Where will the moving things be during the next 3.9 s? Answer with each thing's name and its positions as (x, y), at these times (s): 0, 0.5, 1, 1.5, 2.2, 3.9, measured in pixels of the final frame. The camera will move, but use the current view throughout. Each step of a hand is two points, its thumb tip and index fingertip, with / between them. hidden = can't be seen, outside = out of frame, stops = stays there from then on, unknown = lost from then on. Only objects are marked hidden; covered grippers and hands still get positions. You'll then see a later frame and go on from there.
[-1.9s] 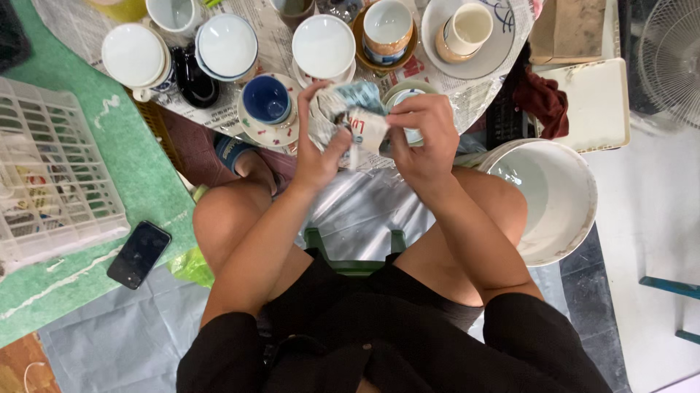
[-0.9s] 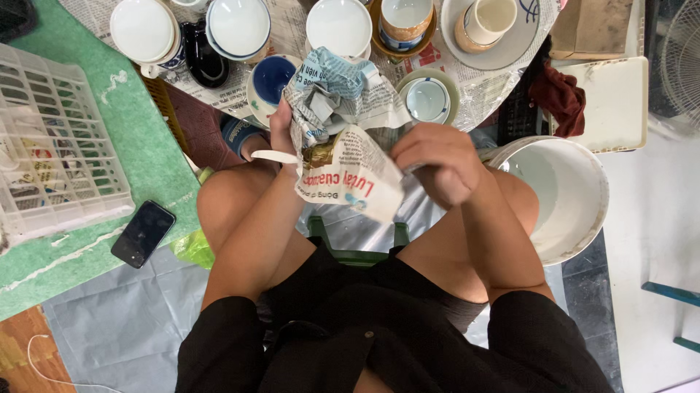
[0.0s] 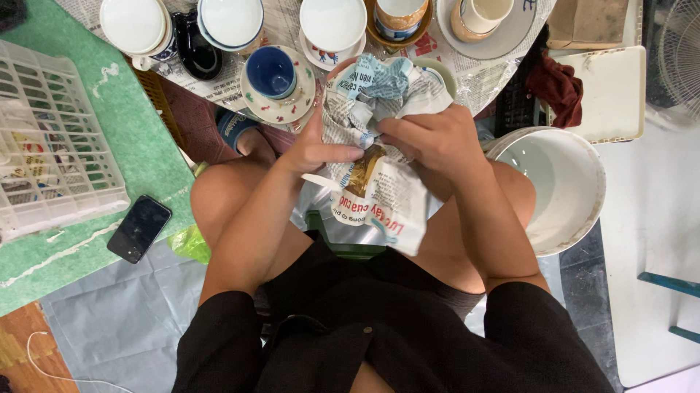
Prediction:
printed newspaper sheet: (374, 147) (382, 149) (349, 169) (351, 180) (411, 127) (305, 133)
blue and white ceramic cup: hidden hidden (395, 153) (453, 199) (564, 73) hidden
left hand: (351, 154)/(355, 62) (345, 154)/(355, 67) (322, 103)/(320, 63) (325, 111)/(334, 77) (337, 108)/(340, 73) (299, 110)/(291, 54)
right hand: (383, 138)/(384, 126) (395, 135)/(390, 128) (414, 161)/(415, 146) (491, 182)/(482, 180) (634, 54)/(617, 10) unknown

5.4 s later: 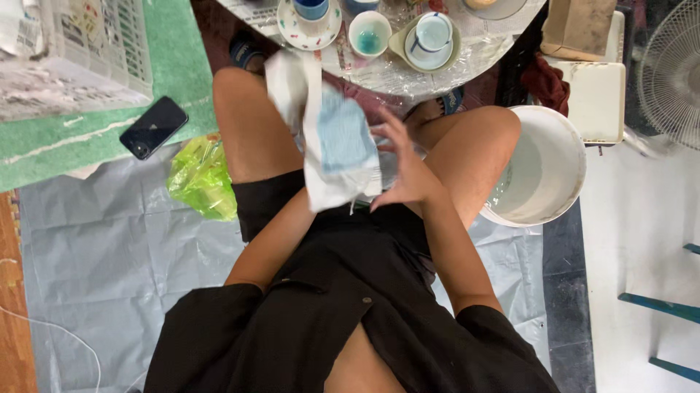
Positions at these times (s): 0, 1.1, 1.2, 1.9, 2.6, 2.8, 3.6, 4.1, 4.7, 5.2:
printed newspaper sheet: (330, 133) (349, 107) (338, 118) (329, 143) (329, 138) (333, 129) (349, 123) (347, 131) (340, 136) (336, 145)
left hand: (359, 134)/(367, 119) (301, 123)/(295, 99) (298, 131)/(293, 103) (286, 122)/(274, 107) (279, 116)/(267, 109) (247, 97)/(228, 94) (276, 107)/(296, 112) (272, 116)/(276, 118) (278, 113)/(285, 112) (271, 108)/(266, 109)
right hand: (369, 204)/(383, 127) (415, 95)/(408, 81) (408, 103)/(400, 91) (416, 117)/(421, 101) (397, 129)/(429, 87) (398, 125)/(427, 95) (408, 113)/(435, 87) (418, 111)/(447, 76) (408, 126)/(413, 112) (435, 109)/(434, 99)

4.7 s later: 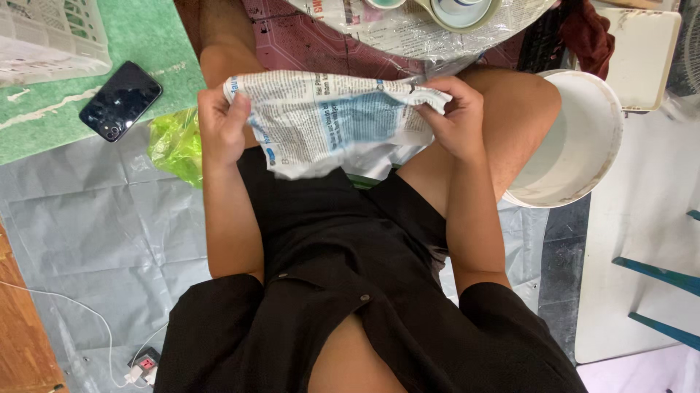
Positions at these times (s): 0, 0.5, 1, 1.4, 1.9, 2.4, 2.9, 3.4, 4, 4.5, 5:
printed newspaper sheet: (334, 118) (329, 129) (278, 178) (334, 164) (311, 138) (320, 171) (347, 171) (297, 73) (250, 184) (237, 145) (265, 119)
left hand: (256, 91)/(265, 88) (247, 84)/(241, 84) (275, 92)/(277, 79) (294, 91)/(287, 82) (226, 101)/(199, 90) (317, 137)/(304, 127) (334, 148)/(328, 128) (300, 81)/(282, 70) (297, 131)/(282, 100) (276, 105)/(264, 80) (166, 135)/(157, 94)
right hand: (415, 104)/(422, 87) (449, 85)/(448, 71) (389, 239)/(359, 123) (354, 173)/(377, 151) (385, 110)/(384, 102) (387, 108)/(376, 109) (383, 110)/(390, 79) (354, 123)/(394, 64) (380, 122)/(345, 67) (331, 141)/(312, 99) (372, 92)/(374, 65)

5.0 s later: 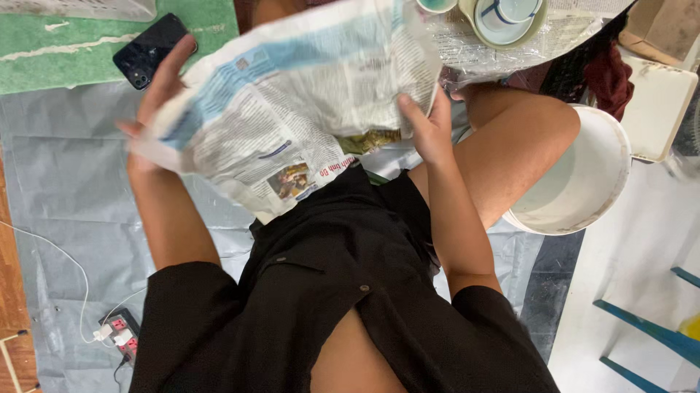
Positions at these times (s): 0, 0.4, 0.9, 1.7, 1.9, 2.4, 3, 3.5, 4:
printed newspaper sheet: (301, 109) (296, 99) (276, 98) (271, 105) (276, 126) (276, 143) (294, 111) (287, 120) (287, 123)
left hand: (210, 109)/(207, 69) (186, 100)/(184, 95) (274, 131)/(246, 87) (327, 144)/(323, 114) (308, 135)/(310, 112) (297, 129)/(310, 118) (225, 143)/(250, 128) (251, 170)/(255, 160) (248, 147)/(252, 142)
right hand: (403, 101)/(409, 76) (407, 90)/(407, 82) (380, 90)/(383, 80) (325, 161)/(319, 150) (325, 93)/(332, 57) (310, 123)/(316, 96) (360, 97)/(364, 98) (352, 102)/(356, 89) (343, 85)/(350, 89)

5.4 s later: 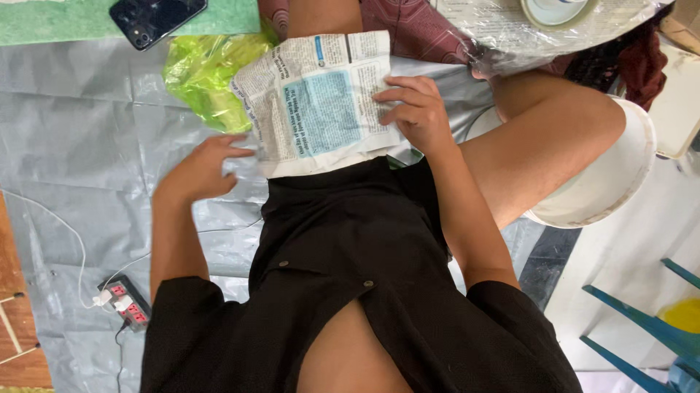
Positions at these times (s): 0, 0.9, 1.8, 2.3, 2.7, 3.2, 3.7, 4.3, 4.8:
printed newspaper sheet: (319, 106) (320, 120) (346, 114) (417, 77) (426, 62) (427, 72) (412, 107) (395, 127) (389, 128)
left hand: (232, 165)/(252, 148) (321, 102)/(317, 54) (332, 89)/(331, 51) (376, 35)/(358, 32) (381, 50)/(381, 29) (391, 72)/(391, 43) (380, 80)/(377, 65) (354, 97)/(357, 100) (382, 117)/(382, 90)
right hand: (390, 112)/(390, 122) (345, 93)/(364, 43) (392, 74)/(402, 58) (494, 43)/(555, 6) (466, 76)/(475, 58) (473, 77)/(479, 52) (462, 93)/(474, 83) (426, 124)/(426, 81) (405, 120)/(414, 80)

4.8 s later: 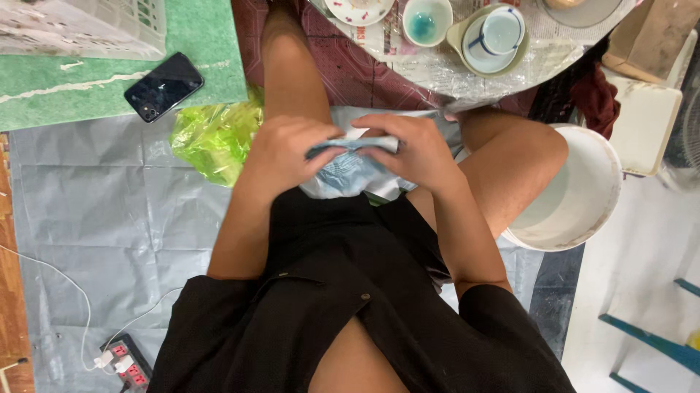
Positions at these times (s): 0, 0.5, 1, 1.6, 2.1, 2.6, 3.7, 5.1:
printed newspaper sheet: (348, 162) (335, 157) (349, 167) (346, 102) (348, 148) (323, 147) hidden hidden
left hand: (341, 154)/(337, 132) (305, 153)/(289, 142) (330, 170)/(326, 151) (329, 130)/(326, 122) (319, 141)/(316, 139) (246, 129)/(267, 120) unknown
right hand: (362, 153)/(361, 121) (366, 122)/(370, 105) (342, 149)/(342, 122) (361, 140)/(373, 93) (375, 130)/(377, 130) (352, 130)/(357, 123) (274, 129)/(263, 92) outside

